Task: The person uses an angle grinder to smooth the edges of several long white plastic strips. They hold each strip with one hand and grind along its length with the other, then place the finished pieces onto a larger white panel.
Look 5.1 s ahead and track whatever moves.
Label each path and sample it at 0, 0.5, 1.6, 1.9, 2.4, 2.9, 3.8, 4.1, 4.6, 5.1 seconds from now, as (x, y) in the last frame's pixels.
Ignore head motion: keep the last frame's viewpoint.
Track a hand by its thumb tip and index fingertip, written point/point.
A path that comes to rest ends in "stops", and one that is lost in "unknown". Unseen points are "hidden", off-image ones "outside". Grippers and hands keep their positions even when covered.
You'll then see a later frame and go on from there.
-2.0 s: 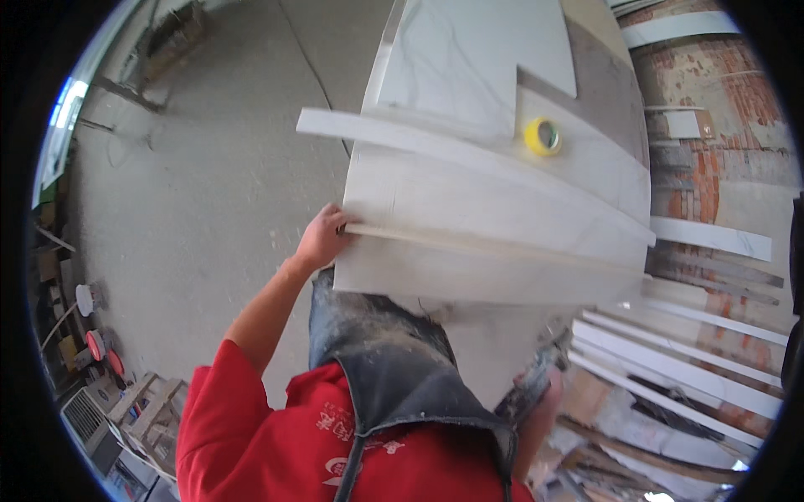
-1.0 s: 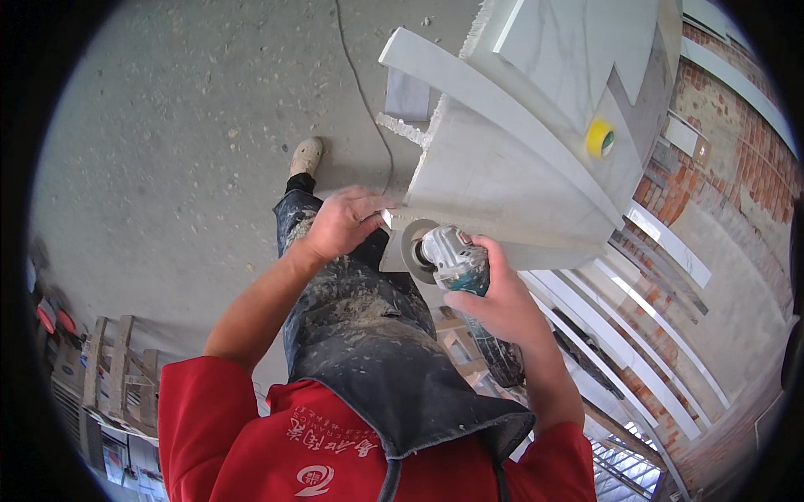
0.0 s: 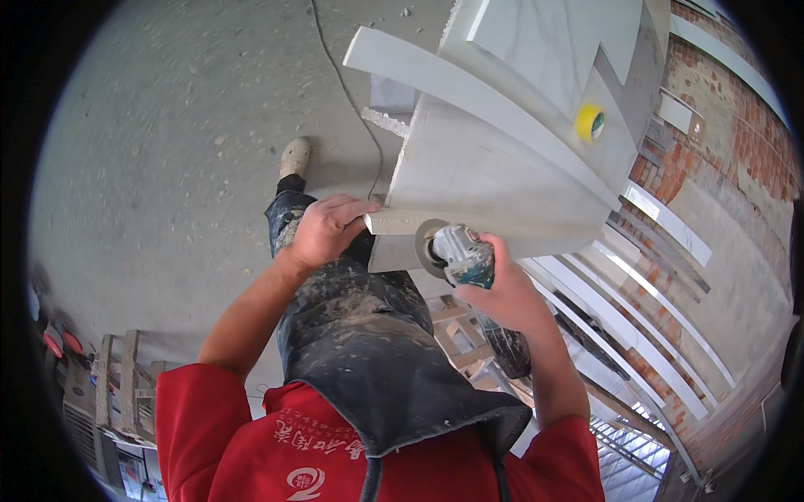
angle grinder: (477, 284) (526, 312) (474, 340) (465, 344) (470, 345) (468, 340) (456, 336) (467, 336) (489, 330) (495, 324)
long white strip: (500, 227) (508, 225) (541, 212) (541, 212) (541, 212) (541, 212) (541, 212) (541, 212) (541, 212) (519, 211)
long white strip: (500, 109) (500, 109) (528, 105) (546, 120) (549, 131) (549, 126) (515, 129) (508, 127) (491, 152) (477, 146)
left hand: (366, 223)/(374, 207) (367, 220)/(383, 205) (434, 62)/(457, 36) (441, 58)/(463, 32) (446, 53)/(458, 34) (427, 52)/(440, 32) (416, 106)/(425, 84) (414, 119)/(433, 94) (422, 130)/(434, 118) (389, 180)/(388, 170)
right hand: (461, 289)/(483, 237) (520, 304)/(542, 274) (483, 335)/(496, 320) (474, 337)/(486, 327) (473, 347)/(476, 339) (471, 341)/(477, 334) (467, 331)/(475, 325) (476, 331)/(486, 322) (493, 330)/(507, 314) (501, 320)/(518, 301)

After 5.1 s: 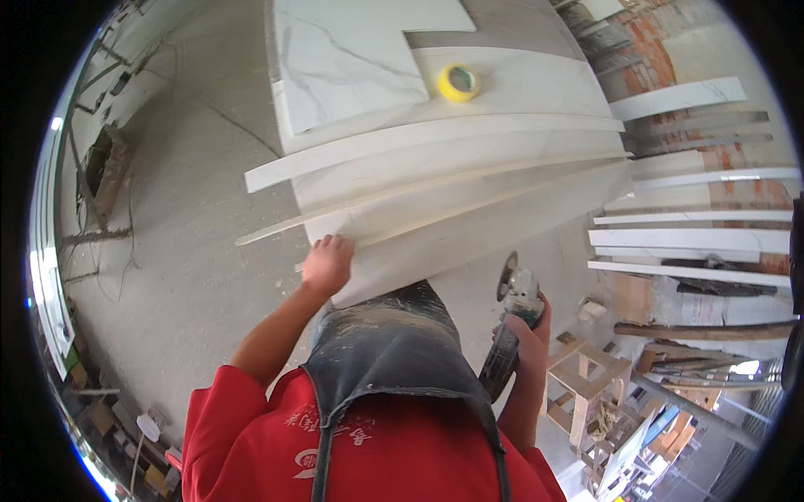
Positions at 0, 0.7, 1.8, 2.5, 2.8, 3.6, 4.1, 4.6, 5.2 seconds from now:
angle grinder: (515, 326) (517, 319) (316, 252) (289, 259) (283, 257) (349, 245) (316, 256) (315, 256) (390, 249)
long white strip: (471, 208) (443, 230) (335, 215) stops
long white strip: (433, 183) (433, 183) (450, 218) (444, 216) (444, 216) (435, 219) (429, 224) stops
left hand: (348, 254)/(348, 248) (320, 278)/(305, 277) (289, 261)/(288, 244) (286, 263)/(286, 245) (288, 260)/(287, 246) (283, 265)/(284, 249) (278, 266)/(283, 249) stops
right hand: (511, 318)/(536, 290) (514, 318)/(537, 286) (304, 269)/(320, 221) (280, 277)/(296, 230) (274, 276)/(290, 231) (335, 263)/(354, 216) (304, 273)/(326, 227) (305, 274)/(323, 228) (371, 261)/(396, 216)

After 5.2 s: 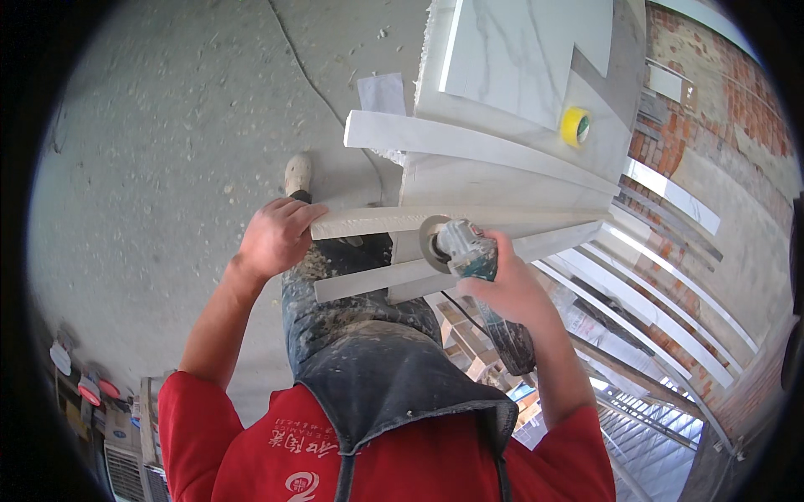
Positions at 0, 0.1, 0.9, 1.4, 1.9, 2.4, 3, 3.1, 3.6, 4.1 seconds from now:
angle grinder: (480, 274) (484, 273) (491, 269) (473, 271) (528, 253) (527, 304) (505, 333) (503, 335) (508, 326) (499, 289)
long white strip: (467, 215) (466, 214) (481, 216) (489, 222) (502, 221) (509, 212) (512, 205) stops
left hand: (302, 226)/(320, 210) (301, 225)/(319, 208) (314, 233)/(323, 222) (303, 232)/(316, 207) (293, 228)/(307, 202) (291, 213)/(292, 206) (278, 141)/(261, 128) (291, 102)/(277, 72) (323, 139)/(328, 119) (335, 152)/(339, 140)
right hand: (464, 283)/(485, 233) (470, 278)/(492, 232) (480, 277)/(503, 238) (466, 289)/(485, 244) (522, 254)/(544, 233) (533, 294)/(548, 278) (509, 328)/(525, 312) (509, 330)/(525, 313) (510, 325)/(529, 301) (488, 290)/(518, 249)

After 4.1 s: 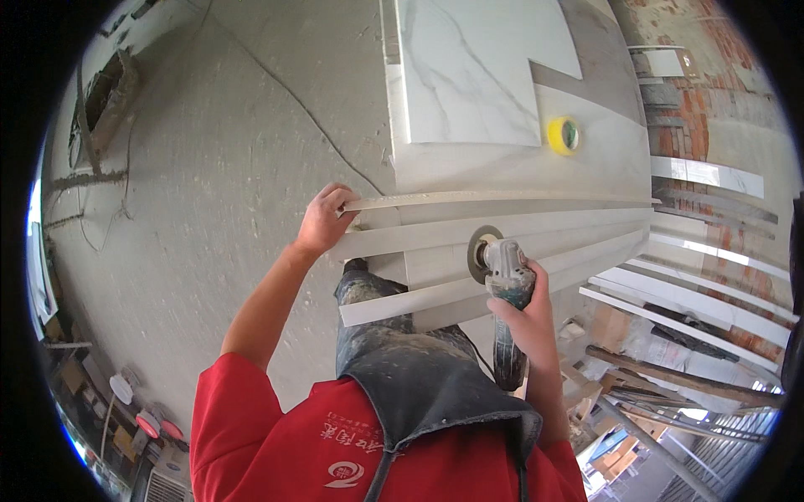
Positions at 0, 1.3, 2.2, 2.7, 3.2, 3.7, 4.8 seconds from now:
angle grinder: (509, 301) (410, 232) (443, 232) (491, 230) (497, 235) (546, 235) (590, 221)
long white strip: (502, 196) (506, 211) (502, 207) (498, 205) (497, 201) (493, 200) (519, 197)
left hand: (355, 209)/(356, 199) (368, 226)/(379, 205) (370, 226)/(378, 205) (364, 225)/(373, 205) (352, 225)/(368, 207) (347, 225)/(362, 208) (301, 215)/(310, 200)
right hand: (494, 301)/(523, 261) (399, 248)/(411, 198) (429, 247)/(442, 200) (471, 240)/(490, 200) (484, 248)/(502, 210) (531, 236)/(548, 206) (584, 218)/(599, 200)

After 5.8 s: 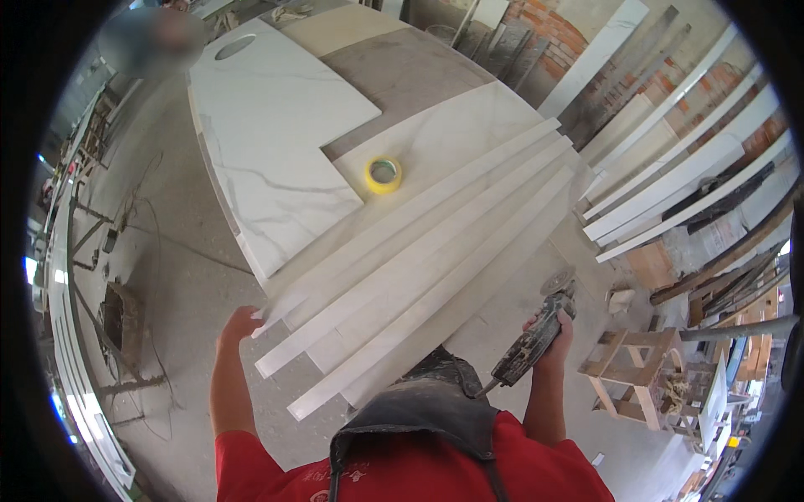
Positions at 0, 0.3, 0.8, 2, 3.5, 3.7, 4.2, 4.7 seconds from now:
angle grinder: (538, 333) (536, 324) (515, 299) (555, 313) (531, 280) (522, 272) (539, 256) (546, 276)
long white strip: (450, 266) (450, 266) (450, 266) (446, 251) (426, 266) (411, 290) (419, 292) (422, 308)
long white strip: (396, 211) (400, 209) (374, 238) stops
left hand: (260, 323)/(256, 313) (286, 315)/(279, 298) (482, 359)/(494, 336) (416, 322)/(399, 298) (382, 334)/(367, 313) (390, 331)/(369, 315) (407, 329)/(394, 314) (410, 347)/(394, 332)
right hand: (563, 309)/(543, 307) (565, 301)/(551, 296) (527, 281)/(513, 282) (578, 308)/(561, 290) (547, 269)/(534, 263) (537, 258)/(530, 256) (530, 244)/(520, 247) (532, 249)/(520, 250)

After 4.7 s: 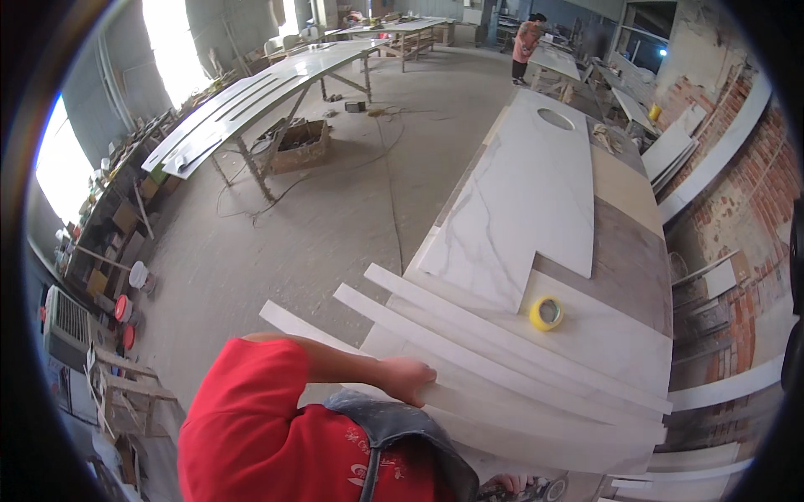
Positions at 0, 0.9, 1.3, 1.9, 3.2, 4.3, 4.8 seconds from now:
angle grinder: (530, 488) (523, 447) (521, 453) (547, 444) hidden hidden hidden
long white strip: (459, 399) (473, 360) (423, 322) (366, 266) (285, 180) (299, 120) (373, 64)
left hand: (419, 403)/(426, 385) (369, 395)/(366, 366) (326, 364)/(327, 339) (273, 338)/(271, 317) (247, 209)/(249, 202) (265, 171)/(268, 174) (313, 140)/(314, 144)
right hand: (549, 464)/(543, 455) (531, 449)/(525, 439) (487, 454)/(488, 453) (503, 438)/(508, 448) (317, 149)/(312, 157) (340, 62)/(338, 66) (385, 36)/(381, 39)

